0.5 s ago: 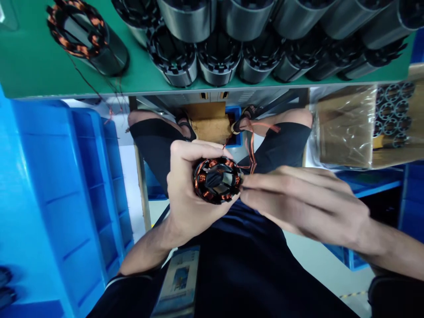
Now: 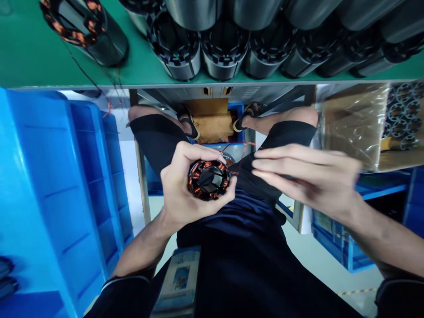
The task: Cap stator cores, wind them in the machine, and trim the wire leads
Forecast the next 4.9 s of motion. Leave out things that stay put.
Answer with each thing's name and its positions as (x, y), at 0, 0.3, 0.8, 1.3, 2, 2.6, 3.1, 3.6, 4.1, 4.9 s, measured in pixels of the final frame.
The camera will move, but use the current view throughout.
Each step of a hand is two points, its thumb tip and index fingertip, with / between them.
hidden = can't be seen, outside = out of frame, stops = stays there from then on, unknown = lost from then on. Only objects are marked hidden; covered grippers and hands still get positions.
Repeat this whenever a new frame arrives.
copper-wound stator: (209, 179) (221, 192) (227, 187) (224, 202) (254, 206) (257, 196) (155, 190) (63, 204) (131, 187) (213, 177)
left hand: (239, 181)/(224, 159) (245, 197)/(239, 175) (235, 181)/(237, 172) (263, 207)/(249, 188) (284, 210)/(271, 209) (262, 203)/(265, 204) (145, 185)/(171, 179) (33, 218)/(73, 186) (103, 196)/(133, 161) (236, 188)/(230, 165)
right hand: (258, 176)/(251, 175) (244, 192)/(243, 186) (249, 183)/(221, 156) (263, 196)/(269, 215) (292, 200)/(301, 217) (271, 211)/(289, 218) (191, 151)/(201, 152) unknown

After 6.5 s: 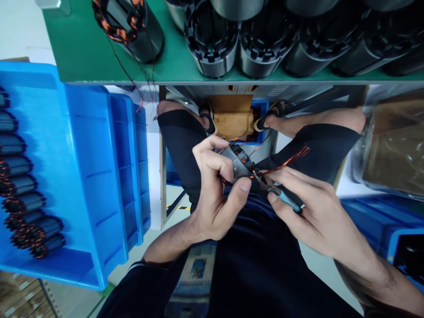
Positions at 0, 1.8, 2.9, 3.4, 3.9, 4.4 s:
copper-wound stator: (237, 164) (237, 173) (232, 170) (232, 173) (232, 172) (236, 176)
wire cutters with light blue handles: (278, 192) (274, 186) (268, 179) (268, 187) (268, 176) (260, 181)
left hand: (246, 183)/(229, 179) (228, 188)/(238, 154) (228, 177)/(232, 155) (238, 184)/(236, 157) (237, 184)/(230, 157) (224, 175)/(234, 167)
right hand: (268, 194)/(250, 179) (249, 193)/(246, 184) (260, 179)/(242, 157) (268, 183)/(243, 164) (262, 175)/(244, 150) (259, 180)/(242, 164)

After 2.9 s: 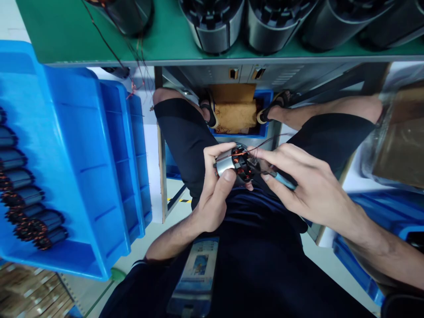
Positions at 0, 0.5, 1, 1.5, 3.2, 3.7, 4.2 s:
copper-wound stator: (234, 164) (235, 168) (234, 167) (239, 172) (32, 241) (20, 223) hidden
wire cutters with light blue handles: (273, 174) (273, 183) (274, 171) (264, 176) hidden hidden hidden
left hand: (230, 172)/(234, 148) (241, 180)/(239, 150) (240, 179)/(232, 150) (226, 170)/(236, 161) (55, 230)/(30, 229) (46, 211)/(24, 221) (17, 202)/outside
right hand: (264, 174)/(245, 150) (273, 178)/(247, 157) (266, 169)/(247, 143) (264, 175)/(245, 158) unknown

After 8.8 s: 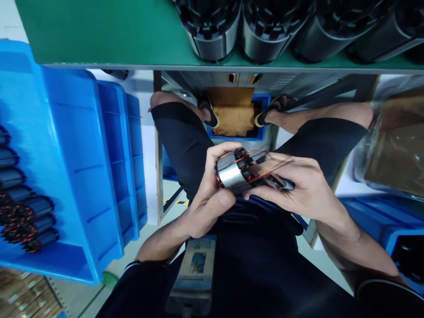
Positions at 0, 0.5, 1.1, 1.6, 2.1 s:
copper-wound stator: (235, 170) (229, 165) (230, 163) (234, 170) (238, 172)
wire cutters with light blue handles: (273, 178) (270, 180) (267, 171) (269, 169) (265, 172)
left hand: (234, 191)/(239, 146) (232, 175)/(231, 147) (237, 174)/(232, 144) (252, 186)/(242, 148) (224, 153)/(234, 164)
right hand: (245, 192)/(243, 182) (267, 182)/(246, 156) (259, 172)/(238, 157) (264, 168)/(245, 141) (261, 172)/(237, 147)

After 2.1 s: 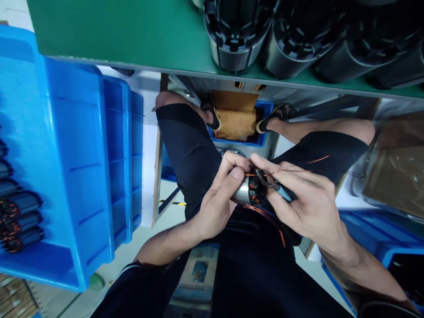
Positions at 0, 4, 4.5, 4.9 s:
copper-wound stator: (249, 186) outside hidden hidden
wire cutters with light blue handles: (275, 186) outside hidden hidden
right hand: (268, 184)/(249, 159) (150, 213)/(127, 183) unknown

